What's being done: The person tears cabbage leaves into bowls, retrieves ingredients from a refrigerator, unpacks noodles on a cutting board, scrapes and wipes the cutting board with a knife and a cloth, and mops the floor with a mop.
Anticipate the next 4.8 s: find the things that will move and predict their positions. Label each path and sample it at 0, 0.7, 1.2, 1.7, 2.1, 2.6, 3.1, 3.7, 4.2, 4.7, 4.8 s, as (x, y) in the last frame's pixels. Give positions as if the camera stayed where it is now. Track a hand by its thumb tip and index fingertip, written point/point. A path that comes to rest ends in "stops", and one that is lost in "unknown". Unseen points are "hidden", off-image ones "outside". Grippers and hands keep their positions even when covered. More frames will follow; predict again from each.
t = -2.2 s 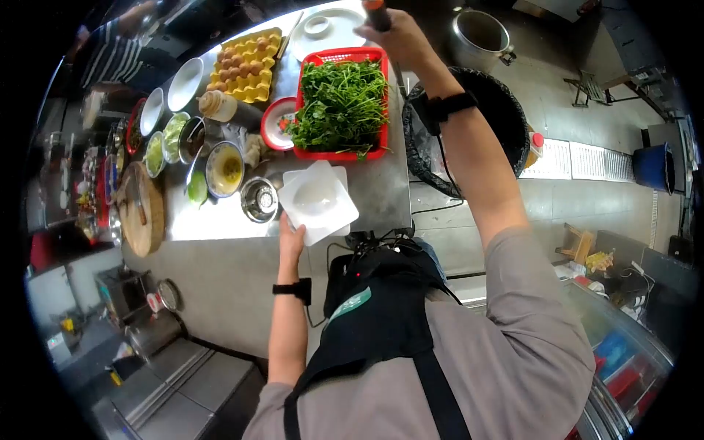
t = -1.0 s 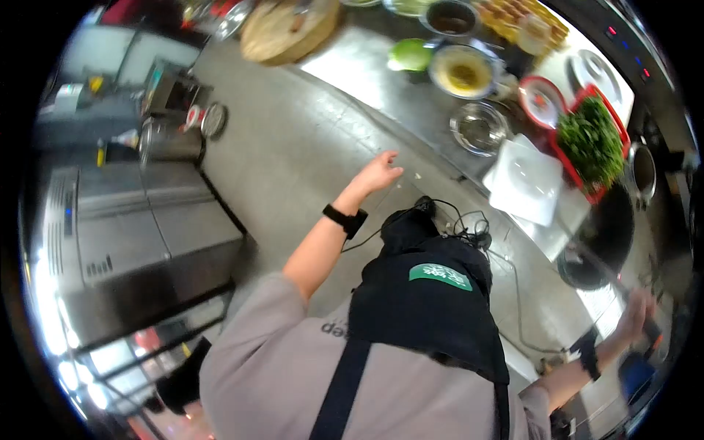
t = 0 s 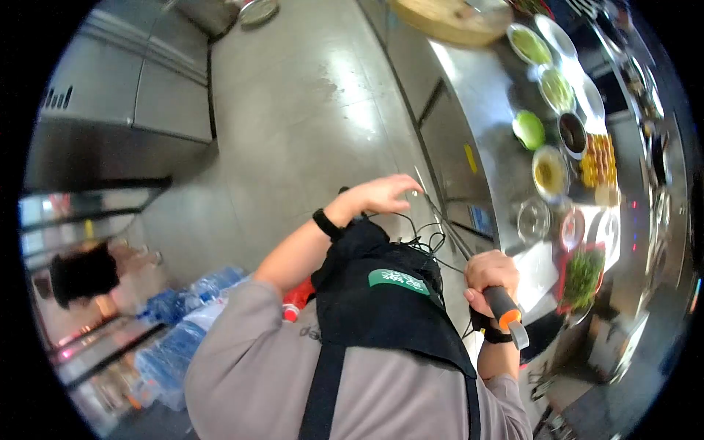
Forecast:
long-handled mop with grey and orange grip: (464, 251) (254, 75) outside outside (229, 17) outside outside outside outside outside outside
left hand: (407, 207)/(421, 189) (269, 95)/(271, 89) (349, 8)/(351, 7) outside (237, 39)/(239, 36) (250, 14)/(252, 10) outside outside outside outside (308, 2)/(313, 3)
right hand: (462, 290)/(482, 290) (251, 54)/(252, 49) outside outside outside outside outside outside outside outside outside

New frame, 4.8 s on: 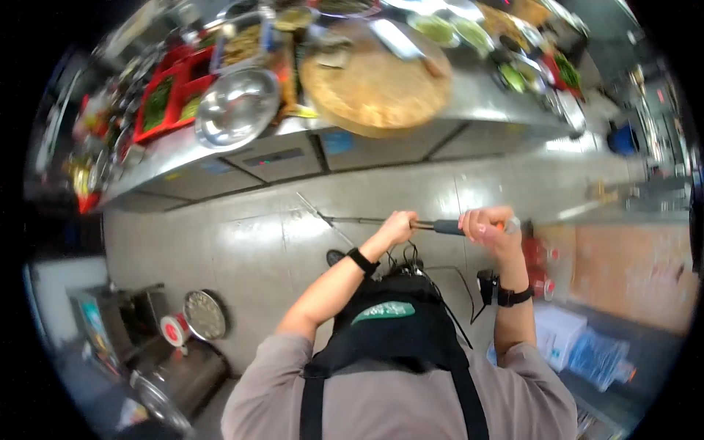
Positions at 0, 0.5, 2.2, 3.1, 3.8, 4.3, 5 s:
long-handled mop with grey and orange grip: (418, 224) (523, 220) hidden hidden hidden hidden hidden
left hand: (412, 228)/(417, 221) (505, 216)/(505, 215) (559, 169)/(549, 164) (426, 98)/(411, 95) (405, 84)/(390, 78) stops
right hand: (485, 231)/(492, 242) (549, 250)/(555, 253) (599, 262)/(599, 264) (531, 165)/(529, 159) (483, 92)/(479, 79) stops

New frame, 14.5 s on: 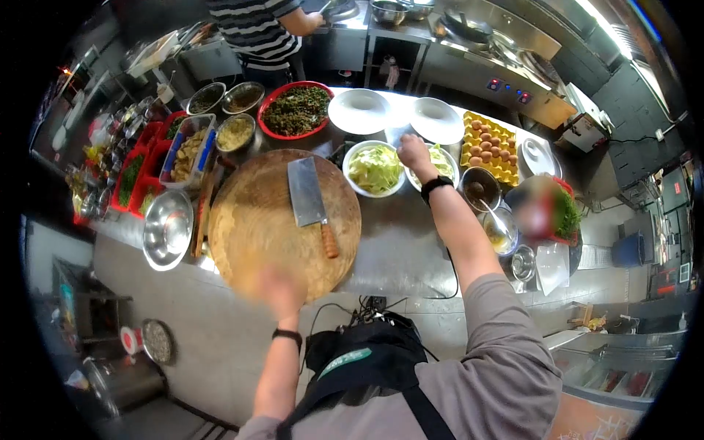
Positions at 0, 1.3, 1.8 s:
right hand: (401, 147)/(401, 141) (436, 122)/(435, 121) (426, 128)/(423, 127)

